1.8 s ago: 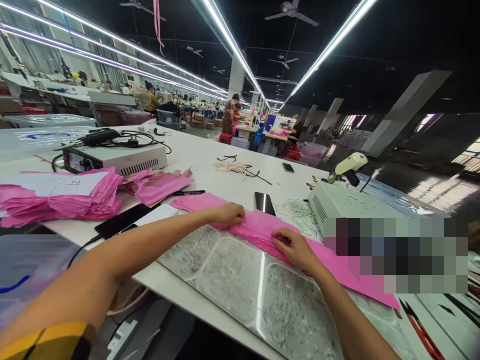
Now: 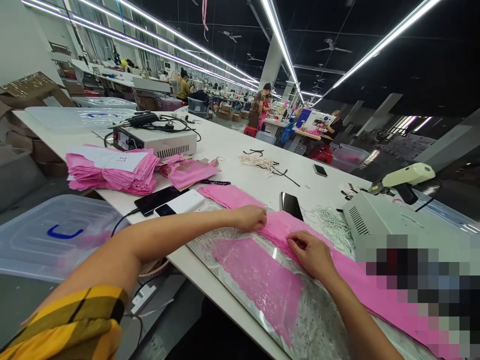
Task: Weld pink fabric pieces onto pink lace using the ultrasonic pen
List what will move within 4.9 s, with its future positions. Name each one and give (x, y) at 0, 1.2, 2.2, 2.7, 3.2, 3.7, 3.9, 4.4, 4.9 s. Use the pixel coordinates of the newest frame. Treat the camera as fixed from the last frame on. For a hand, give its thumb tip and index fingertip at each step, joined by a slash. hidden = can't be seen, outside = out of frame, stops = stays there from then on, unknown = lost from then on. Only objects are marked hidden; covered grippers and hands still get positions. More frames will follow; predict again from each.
pink lace piece: (281, 226) (364, 233) outside stops
plain pink fabric piece: hidden hidden hidden hidden hidden hidden hidden (363, 307) outside
plain pink fabric piece: hidden (358, 278) (358, 278) (358, 278) (366, 283) (362, 281) (362, 281) (353, 296) outside
right hand: (290, 240)/(287, 242) (412, 234)/(397, 234) outside (434, 340)/(423, 339) (396, 317)/(385, 317) (365, 292)/(356, 285) (377, 295)/(368, 289) outside outside

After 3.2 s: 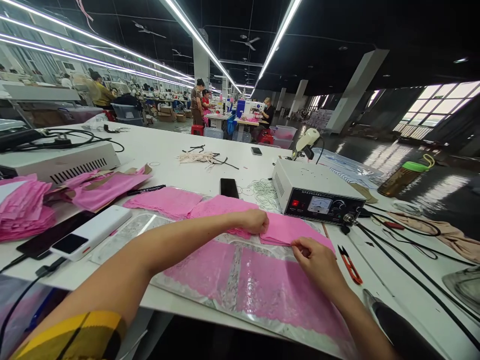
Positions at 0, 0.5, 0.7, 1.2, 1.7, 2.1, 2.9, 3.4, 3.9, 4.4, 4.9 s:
plain pink fabric piece: hidden hidden hidden (285, 249) (292, 295) (293, 297) (296, 297) (269, 274) (267, 272) (284, 301) (284, 301)
plain pink fabric piece: (293, 230) (291, 230) (291, 230) (285, 245) (292, 291) (292, 293) (296, 293) (269, 272) (268, 270) (285, 284) (225, 253)
left hand: (269, 236)/(268, 230) (270, 233)/(269, 228) (271, 231)/(270, 226) (253, 248)/(251, 253) (245, 291)/(243, 301) (242, 290)/(241, 303) (274, 304)/(273, 308) (342, 338)/(334, 330) (327, 323)/(333, 331) (328, 280)/(321, 282) (216, 214)/(219, 216)
right hand: (293, 246)/(291, 249) (280, 237)/(277, 235) (289, 235)/(285, 234) (319, 277)/(313, 272) (343, 326)/(332, 315) (345, 337)/(332, 322) (354, 337)/(344, 328) (355, 333)/(342, 322) (356, 334)/(343, 322) (360, 336)/(347, 323) (289, 306)/(282, 291)

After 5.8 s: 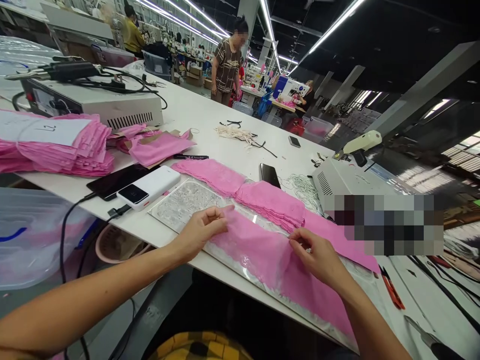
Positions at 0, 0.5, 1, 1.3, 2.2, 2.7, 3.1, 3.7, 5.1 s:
plain pink fabric piece: (253, 248) (247, 244) (248, 247) (250, 247) (226, 224) stops
left hand: (234, 221)/(222, 224) (208, 232)/(205, 241) (224, 221)/(223, 220) (229, 222)/(228, 225) (226, 211)/(223, 215) (284, 274)/(295, 268) (289, 284)/(302, 264) (288, 282)/(306, 263) (292, 269)/(295, 255)
right hand: (291, 240)/(289, 245) (286, 242)/(283, 246) (277, 243)/(278, 244) (278, 243)/(278, 245) (290, 263)/(277, 260) (335, 266)/(324, 259) (367, 285)/(357, 279) (346, 270)/(343, 274) (383, 333)/(378, 323)

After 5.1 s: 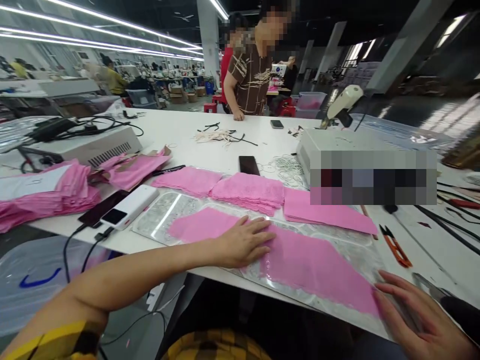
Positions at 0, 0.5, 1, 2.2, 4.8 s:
ultrasonic welding pen: (462, 316) (462, 316) (462, 316) (462, 316) outside
left hand: (269, 253)/(275, 238) (267, 268)/(275, 248) (263, 269)/(273, 249) (320, 284)/(338, 275) (338, 308)/(359, 292)

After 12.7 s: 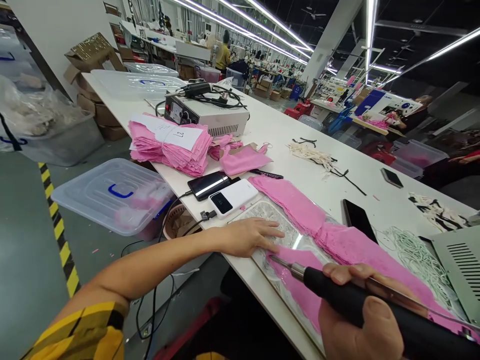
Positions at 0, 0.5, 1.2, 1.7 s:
ultrasonic welding pen: (356, 303) (348, 296) (380, 309) outside
left hand: (255, 241)/(276, 254) (257, 244)/(277, 256) (257, 243)/(278, 253) (322, 298)/(332, 303)
right hand: (367, 291)/(375, 285) (364, 289)/(373, 284) (394, 299)/(406, 296) outside

